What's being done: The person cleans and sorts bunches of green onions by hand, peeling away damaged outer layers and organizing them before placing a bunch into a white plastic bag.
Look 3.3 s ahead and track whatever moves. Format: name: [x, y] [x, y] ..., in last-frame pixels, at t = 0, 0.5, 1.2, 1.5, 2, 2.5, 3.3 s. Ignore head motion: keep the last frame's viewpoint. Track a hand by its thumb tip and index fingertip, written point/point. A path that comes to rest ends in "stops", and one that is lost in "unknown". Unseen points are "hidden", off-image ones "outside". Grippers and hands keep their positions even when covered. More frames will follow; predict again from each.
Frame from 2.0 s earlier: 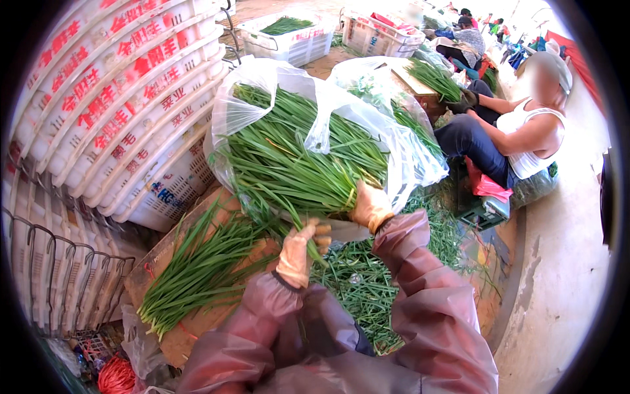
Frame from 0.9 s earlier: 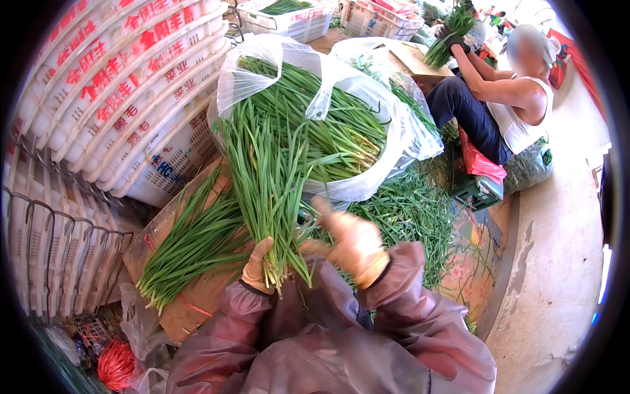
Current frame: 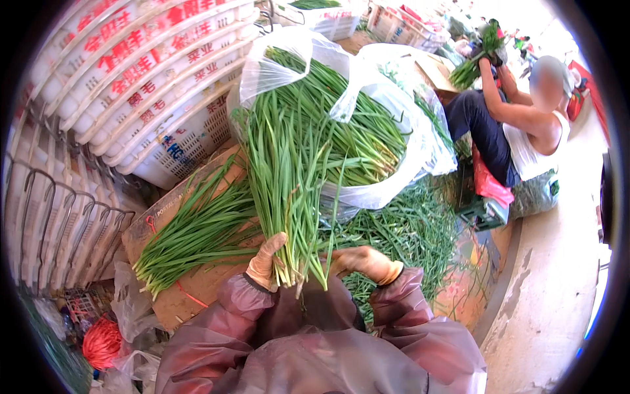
bunch of green onions: [288, 187] [288, 164] [155, 176] [181, 221] [469, 275] [365, 342] [304, 307]
left hand: [281, 237]/[300, 232] [303, 314]/[288, 252] [210, 250]/[191, 205] [227, 283]/[207, 230] outside/[245, 364] [339, 322]/[386, 303] [289, 361]/[302, 351]
right hand: [342, 262]/[327, 259] [272, 272]/[284, 216] [166, 270]/[176, 205] [200, 315]/[193, 239] [469, 266]/[483, 232] [330, 368]/[322, 367] [384, 272]/[354, 262]

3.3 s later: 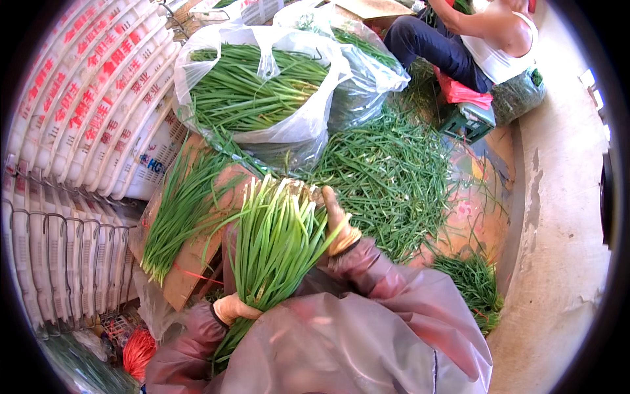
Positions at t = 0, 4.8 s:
right hand: [329, 191]/[296, 190] [343, 206]/[339, 187]

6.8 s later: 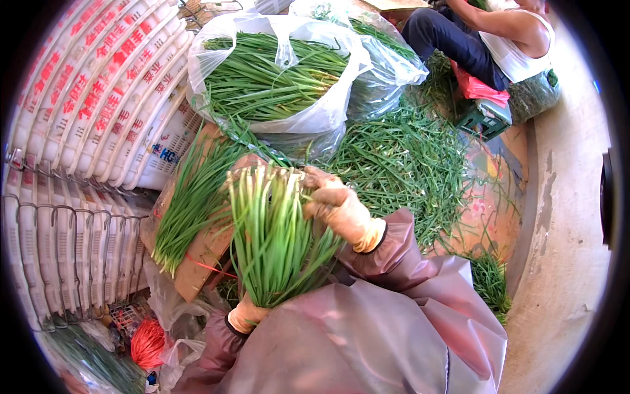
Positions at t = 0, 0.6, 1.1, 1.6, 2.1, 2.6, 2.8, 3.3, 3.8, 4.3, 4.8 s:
bunch of green onions: [274, 241] [282, 242] [290, 240] [290, 240] [293, 239] [297, 243] [295, 243] [292, 243] [298, 249] [317, 240] [324, 245]
left hand: [290, 298]/[289, 272] [288, 304]/[287, 277] [290, 308]/[288, 283] [286, 299]/[289, 288] [291, 306]/[286, 280] [286, 305]/[285, 282] [283, 304]/[283, 282] [281, 298]/[283, 279] [284, 290]/[287, 273] [286, 282]/[291, 269] [284, 278]/[291, 267]
right hand: [308, 211]/[309, 212] [316, 216]/[297, 202] [337, 215]/[332, 200] [326, 216]/[323, 180] [323, 241]/[315, 222] [336, 212]/[325, 206] [333, 204]/[326, 199] [335, 207]/[333, 196] [320, 223]/[318, 209] [394, 156]/[403, 124] [400, 144]/[408, 127]

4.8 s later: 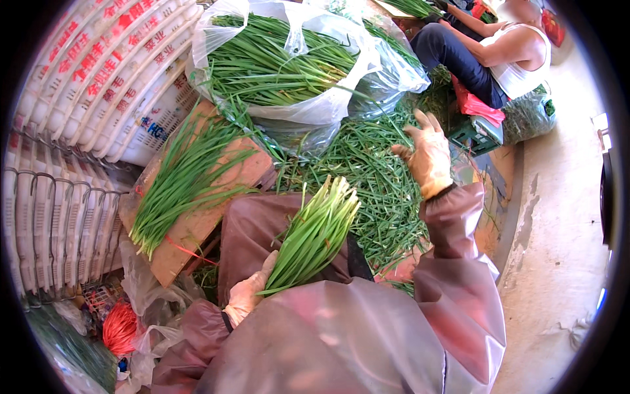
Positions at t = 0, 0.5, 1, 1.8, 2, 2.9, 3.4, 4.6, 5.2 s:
bunch of green onions: [310, 239] [310, 245] [313, 248] [296, 237] [293, 235] hidden hidden [291, 236] [278, 235]
left hand: [268, 271]/[275, 259] [262, 290]/[269, 254] [260, 294]/[270, 256] [255, 271]/[269, 252] [257, 275]/[270, 258] unknown
right hand: [396, 146]/[406, 131] [372, 173]/[370, 174] [349, 203]/[349, 200] [449, 155]/[451, 149] [341, 201]/[343, 198] [335, 183]/[334, 143] [382, 132]/[376, 145] [325, 174]/[318, 176] [473, 179]/[472, 175]

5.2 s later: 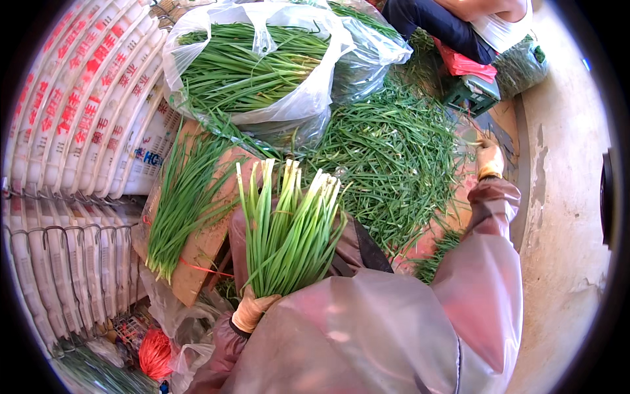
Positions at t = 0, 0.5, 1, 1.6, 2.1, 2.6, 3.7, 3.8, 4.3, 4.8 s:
left hand: [277, 295]/[278, 282] [283, 298]/[279, 277] [263, 291]/[275, 271] [275, 293]/[275, 280] [262, 296]/[264, 281] [262, 294]/[267, 278] [282, 302]/[280, 283] [283, 308]/[280, 290] [281, 309]/[282, 302] [276, 303]/[270, 299]
right hand: [478, 143]/[477, 139] [292, 216]/[291, 208] [426, 127]/[434, 123] [299, 201]/[303, 198] [350, 139]/[355, 140] [295, 183]/[280, 177] [480, 123]/[481, 123] [432, 152]/[434, 147] [324, 167]/[319, 181] [429, 98]/[416, 105]

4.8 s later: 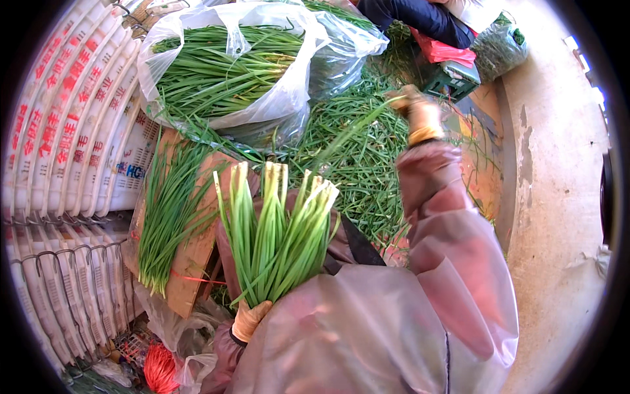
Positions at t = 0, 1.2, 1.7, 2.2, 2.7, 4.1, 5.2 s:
bunch of green onions: [273, 239] [242, 246] [245, 246] [241, 249] [240, 210] [266, 224] [274, 229]
left hand: [272, 308]/[266, 304] [248, 309]/[251, 290] [253, 310]/[254, 288] [259, 316]/[250, 284] [260, 268]/[247, 247] [275, 277]/[264, 254] [279, 285]/[276, 263]
right hand: [405, 86]/[392, 94] [317, 226]/[310, 222] [405, 146]/[414, 137] [290, 236]/[266, 234] [306, 188]/[244, 188] [303, 193]/[296, 149] [298, 151]/[299, 143]

